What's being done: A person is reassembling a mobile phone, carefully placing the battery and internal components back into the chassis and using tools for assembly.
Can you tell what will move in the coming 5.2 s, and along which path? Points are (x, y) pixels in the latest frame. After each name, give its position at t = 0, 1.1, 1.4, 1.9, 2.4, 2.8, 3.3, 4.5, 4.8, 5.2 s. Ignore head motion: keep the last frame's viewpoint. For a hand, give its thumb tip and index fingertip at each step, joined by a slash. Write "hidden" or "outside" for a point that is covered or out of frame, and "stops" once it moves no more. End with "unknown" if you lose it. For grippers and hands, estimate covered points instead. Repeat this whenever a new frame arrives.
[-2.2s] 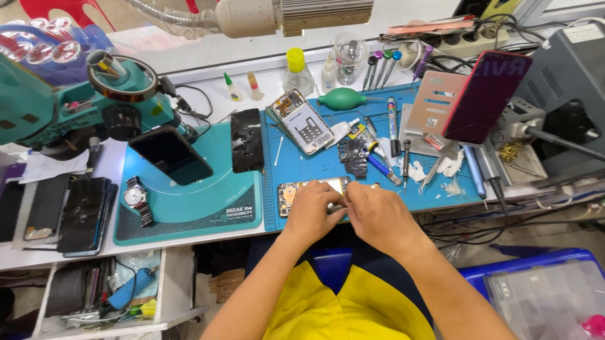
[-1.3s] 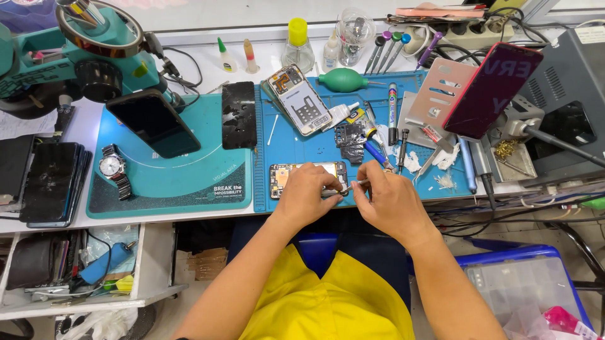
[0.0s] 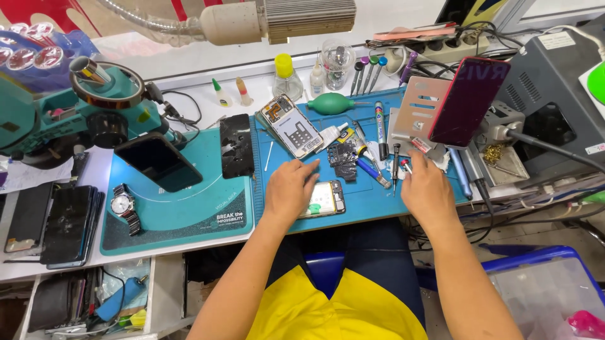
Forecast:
open phone chassis with battery: (310, 200) (303, 180) (305, 190) (316, 199) (331, 207) (331, 209) (329, 206) (328, 216) (327, 218) (325, 221)
flat metal pry tool with red and white label: (420, 144) (420, 144) (420, 144) (431, 173) (422, 186) (392, 179) (386, 184) (378, 196) (377, 199) hidden
small black phone speaker module: hidden (319, 153) (295, 153) (305, 161) (329, 169) (326, 171) (325, 174) (332, 177) (331, 181) (349, 159)
left hand: (315, 176)/(317, 165) (320, 192)/(297, 158) (311, 176)/(296, 171) (306, 178)/(304, 177) (325, 180)/(326, 176) (323, 179)/(324, 176) (329, 182)/(328, 181) (327, 183)/(328, 181) (330, 189)/(330, 185) (329, 191)/(329, 187)
right hand: (412, 175)/(411, 153) (428, 184)/(425, 176) (431, 166)/(439, 158) (452, 189)/(448, 181) (390, 194)/(401, 186) (368, 171)/(381, 175) (363, 172)/(378, 180) (351, 186)/(347, 170) (351, 179)/(343, 177) (369, 162)/(362, 165)

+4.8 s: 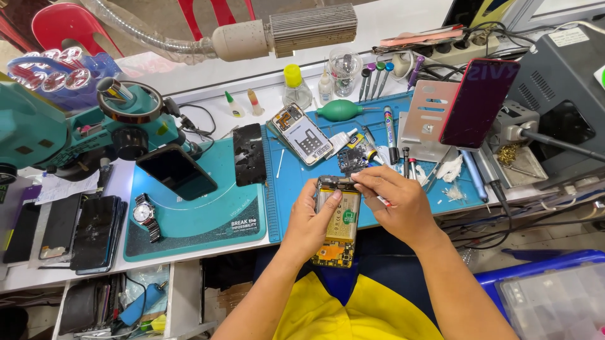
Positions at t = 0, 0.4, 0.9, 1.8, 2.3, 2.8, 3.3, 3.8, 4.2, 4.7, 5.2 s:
open phone chassis with battery: (337, 221) (335, 224) (305, 206) (315, 175) (350, 191) (303, 163) (289, 157) (295, 155) (309, 161) (322, 170) (326, 168)
flat metal pry tool with red and white label: (386, 201) hidden hidden (393, 202) (413, 172) (379, 179) (366, 185) stops
small black phone speaker module: (338, 183) (356, 162) (347, 187) hidden hidden (353, 189) (353, 189) (353, 189) hidden hidden hidden
left hand: (338, 192)/(339, 188) (338, 194)/(339, 190) (300, 184)/(297, 174) (283, 173)/(281, 169) (338, 217)/(341, 195) (316, 196)/(294, 174) (307, 186)/(279, 164) (312, 188)/(286, 159) (308, 183)/(300, 164) (309, 186)/(311, 171) (315, 184)/(316, 169)
right hand: (360, 182)/(351, 180) (377, 165)/(370, 168) (361, 184)/(357, 183) (398, 177)/(368, 179) (407, 148)/(379, 131) (378, 187)/(379, 169) (367, 191)/(368, 175) (352, 230)/(368, 232) (351, 231)/(369, 233) (351, 232)/(369, 240) (351, 233)/(368, 239)

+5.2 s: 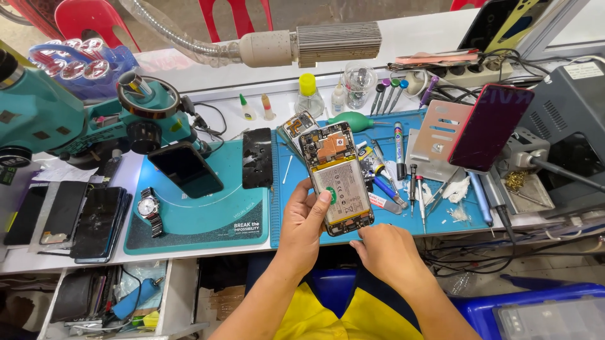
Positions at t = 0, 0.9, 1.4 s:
left hand: (325, 194)/(326, 178) (334, 188)/(340, 175) (331, 192)/(337, 178)
right hand: (354, 244)/(371, 252) (358, 183)/(348, 167) (357, 188)/(351, 164)

